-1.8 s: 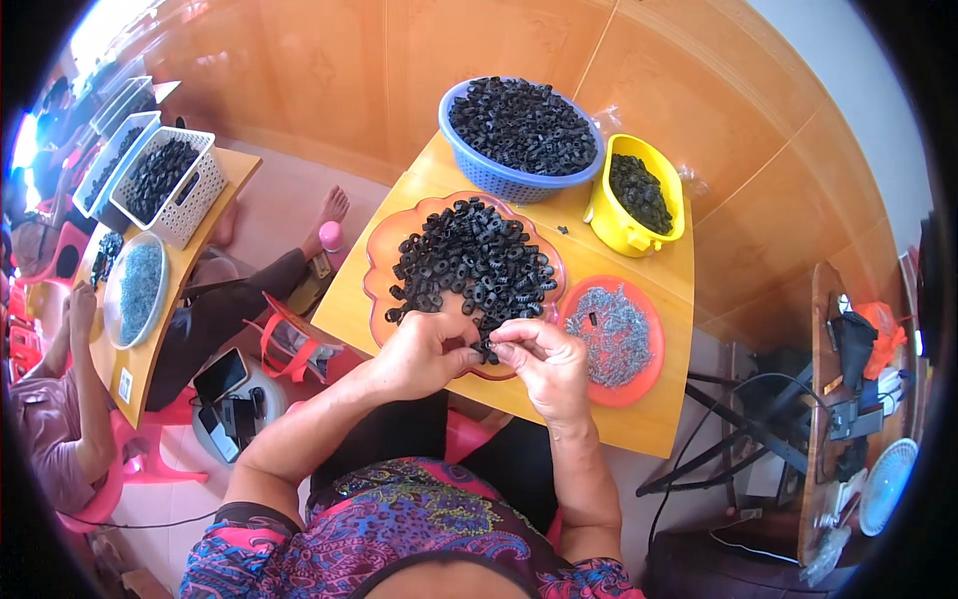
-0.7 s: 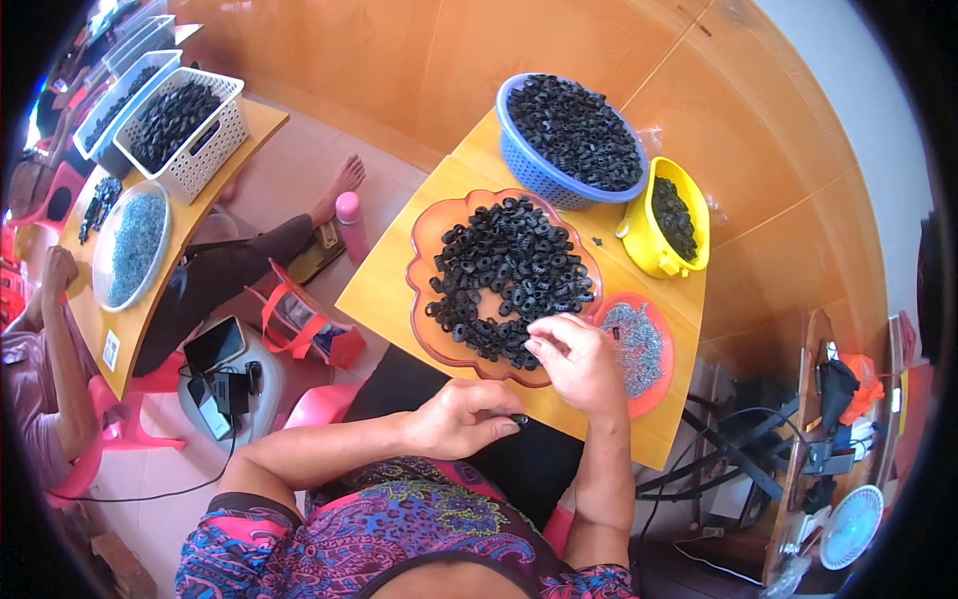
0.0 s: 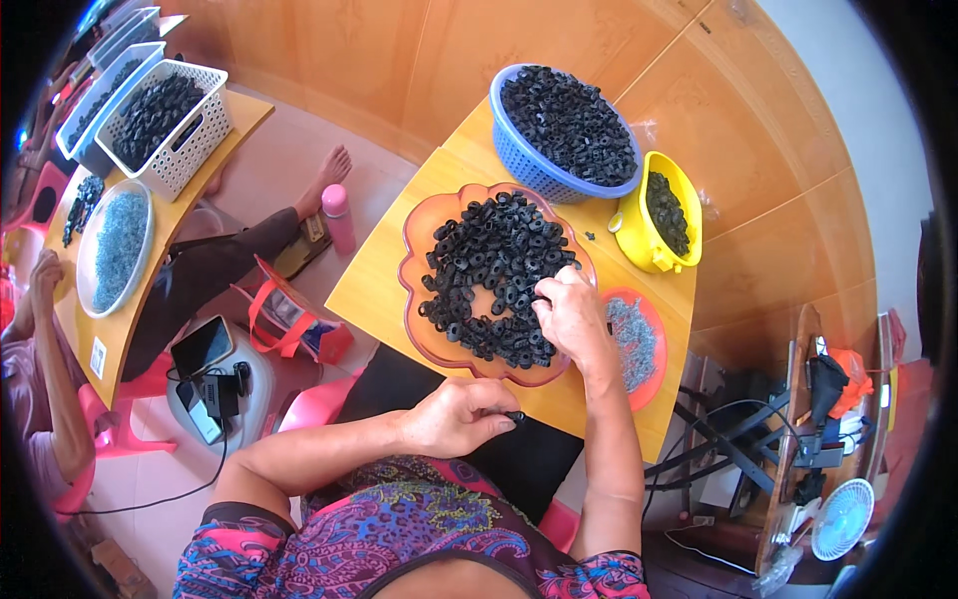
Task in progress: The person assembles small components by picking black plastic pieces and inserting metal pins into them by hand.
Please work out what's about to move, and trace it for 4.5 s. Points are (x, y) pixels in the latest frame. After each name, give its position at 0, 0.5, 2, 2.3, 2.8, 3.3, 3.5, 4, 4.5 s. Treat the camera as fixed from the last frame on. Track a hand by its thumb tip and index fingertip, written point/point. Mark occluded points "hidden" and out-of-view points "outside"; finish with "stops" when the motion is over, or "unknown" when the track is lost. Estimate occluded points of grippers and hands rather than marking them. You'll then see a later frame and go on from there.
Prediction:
black plastic piece: (515, 416) (515, 412) (504, 395) (503, 400) (508, 410) (503, 407) (519, 385) hidden hidden
left hand: (509, 428)/(516, 414) (509, 423)/(514, 409) (502, 399)/(513, 390) (496, 405)/(511, 394) (499, 411)/(507, 403) (500, 410)/(508, 405) (508, 415)/(522, 370) (510, 432)/(515, 414) (473, 284)/(476, 273)
right hand: (542, 303)/(542, 293) (548, 297)/(549, 294) (525, 400)/(522, 389) (518, 405)/(514, 395) (522, 414)/(522, 401) (506, 410)/(512, 404) (537, 384)/(534, 378) (663, 256)/(656, 256) (606, 285)/(600, 285)

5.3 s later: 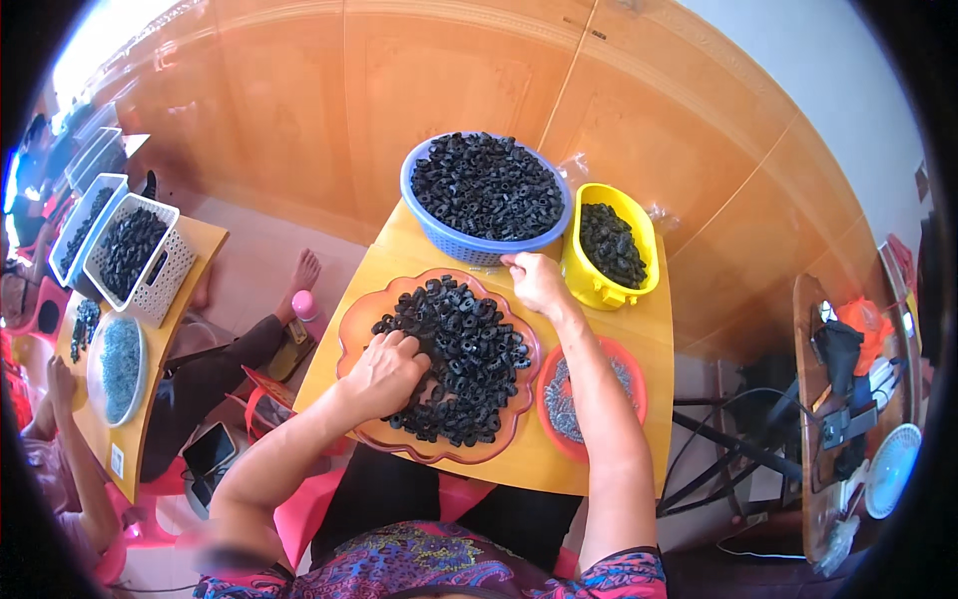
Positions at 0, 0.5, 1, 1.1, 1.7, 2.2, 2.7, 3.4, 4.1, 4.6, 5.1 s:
black plastic piece: hidden hidden hidden hidden hidden hidden hidden (457, 433) (470, 460) stops
small metal pin: hidden hidden hidden hidden hidden hidden (589, 403) (468, 437) (478, 461) hidden hidden
left hand: (411, 387)/(418, 371) (396, 387)/(406, 373) (396, 387)/(406, 374) (398, 386)/(407, 373) (400, 387)/(409, 372) (431, 393)/(442, 384) (454, 385)/(452, 381) (455, 440)/(460, 421) (466, 469)/(479, 451) stops
right hand: (514, 271)/(507, 262) (502, 279)/(484, 265) (497, 285)/(488, 272) (497, 286)/(492, 281) (497, 283)/(499, 285) (581, 399)/(583, 396) (596, 407)/(595, 408) (479, 443)/(480, 436) (491, 463)/(490, 460) (491, 478)/(486, 460) (497, 363)/(496, 361)

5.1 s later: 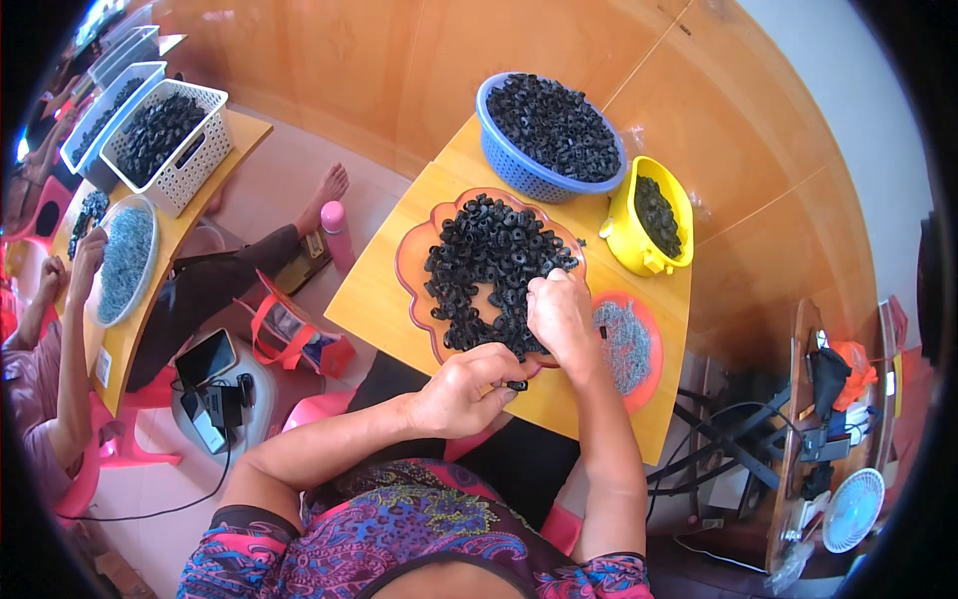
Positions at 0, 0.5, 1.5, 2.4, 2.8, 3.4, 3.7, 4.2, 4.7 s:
black plastic piece: hidden hidden (520, 366) (519, 377) (513, 387) hidden hidden hidden hidden
left hand: (509, 396)/(526, 380) (509, 379)/(514, 370) (505, 374)/(510, 368) (502, 380)/(506, 372) (507, 390)/(511, 382) (493, 388)/(517, 367) (476, 375)/(494, 369) (489, 373)/(494, 354) (498, 327)/(504, 323)
right hand: (538, 297)/(536, 295) (528, 314)/(529, 312) (527, 370)/(527, 361) (525, 380)/(520, 375) (517, 387)/(517, 386) (687, 240)/(676, 241) (620, 329)/(618, 321) (596, 361)/(599, 355) (623, 351)/(620, 349)

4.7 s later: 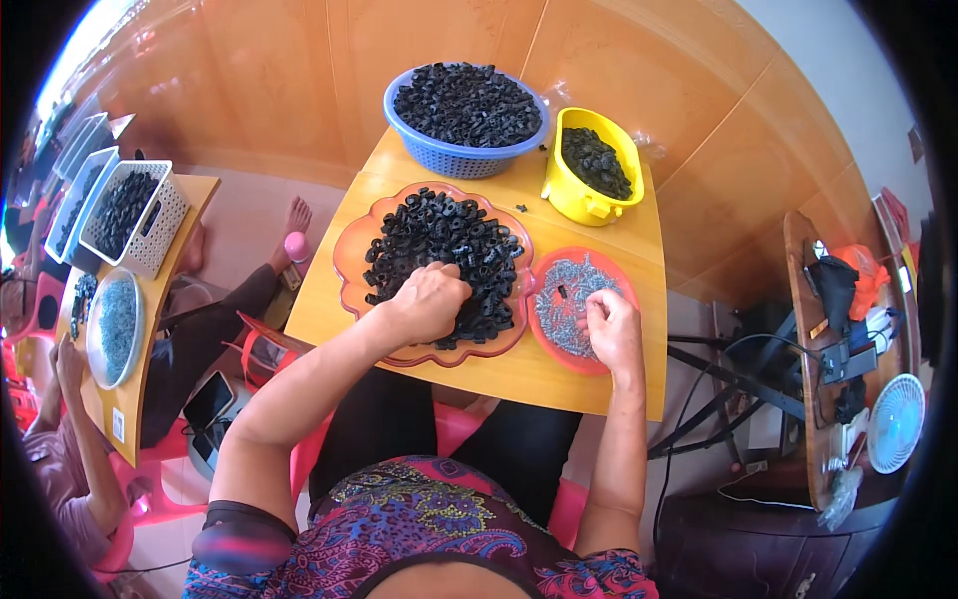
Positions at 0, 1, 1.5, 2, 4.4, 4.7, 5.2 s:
black plastic piece: hidden (453, 287) (438, 376) (427, 424) (398, 404) stops
small metal pin: (587, 304) (576, 307) (550, 332) (441, 431) hidden hidden hidden
left hand: (451, 310)/(457, 305) (445, 299)/(455, 279) (430, 382)/(443, 362) (415, 426)/(424, 414) (390, 409)/(394, 401) stops
right hand: (592, 308)/(589, 307) (581, 316)/(581, 307) (556, 336)/(552, 324) (455, 435)/(450, 422) (470, 310)/(463, 306) (472, 301)/(468, 300) (446, 336)/(447, 340)

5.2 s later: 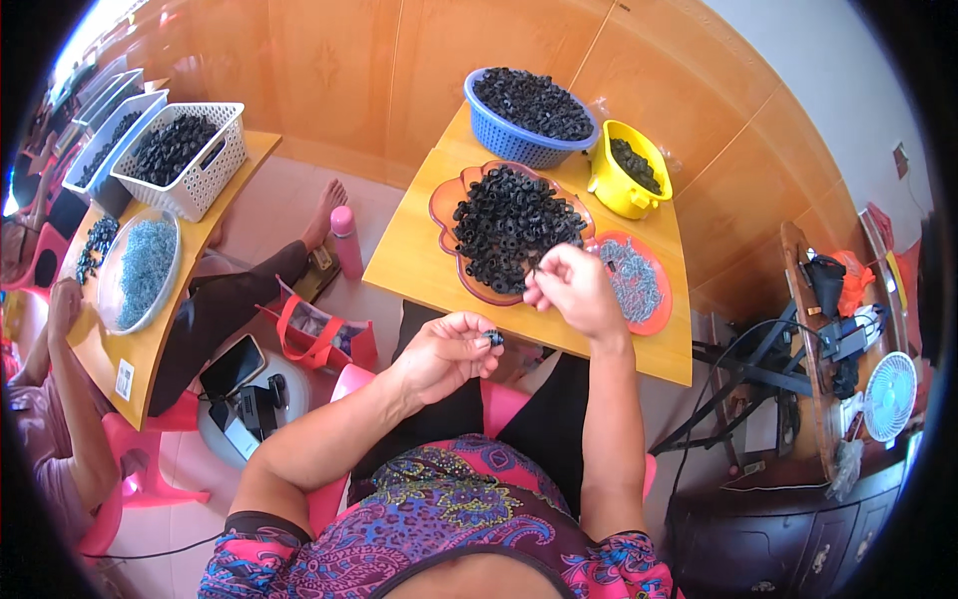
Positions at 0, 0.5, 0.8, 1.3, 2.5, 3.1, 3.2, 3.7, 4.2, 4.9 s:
black plastic piece: (494, 338) (505, 355) (507, 359) (502, 363) hidden hidden hidden hidden hidden hidden
black plastic piece: (528, 268) (519, 355) (516, 359) (508, 365) hidden hidden hidden hidden hidden hidden
left hand: (484, 342)/(492, 332) (494, 356)/(502, 348) (497, 360)/(502, 351) (501, 366)/(505, 359) (501, 372)/(501, 338) (486, 350)/(500, 309) (486, 359)/(500, 319) (484, 341)/(499, 306) (522, 279)/(524, 275) (517, 277)/(515, 267)
right hand: (541, 278)/(542, 282) (523, 360)/(523, 351) (522, 360)/(522, 355) (516, 369)/(516, 366) (602, 276)/(595, 275) (622, 268)/(617, 267) (630, 278)/(628, 277) (615, 293)/(613, 286) (629, 277)/(629, 274) (643, 294)/(642, 284)

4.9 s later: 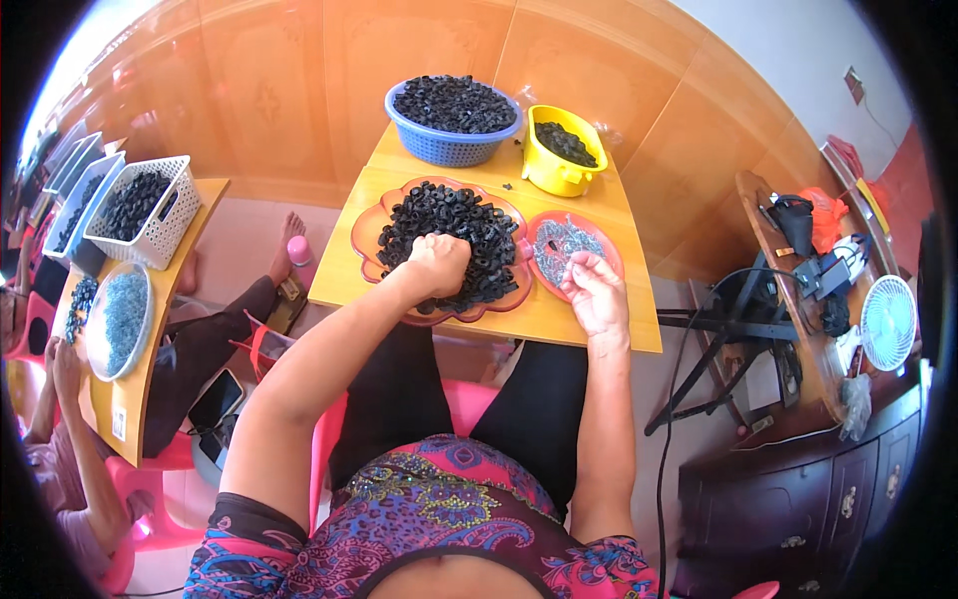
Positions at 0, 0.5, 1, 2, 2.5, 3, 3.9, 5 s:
black plastic piece: hidden (451, 346) (437, 332) (424, 305) (425, 308) (446, 327) (453, 343) (460, 363)
small metal pin: (570, 264) (471, 344) (463, 342) hidden hidden hidden hidden hidden
left hand: (454, 276)/(453, 267) (455, 357)/(456, 339) (435, 337)/(435, 326) (420, 310)/(419, 307) (418, 312)/(419, 305) (438, 332)/(445, 320) (449, 347)/(455, 340) (456, 362)/(461, 361)
right hand: (580, 268)/(577, 259) (484, 341)/(481, 331) (473, 345)/(474, 338) (474, 265)/(471, 263) (457, 264)/(454, 259) (467, 348)/(452, 321) (470, 344)/(468, 336) (464, 367)/(465, 361)

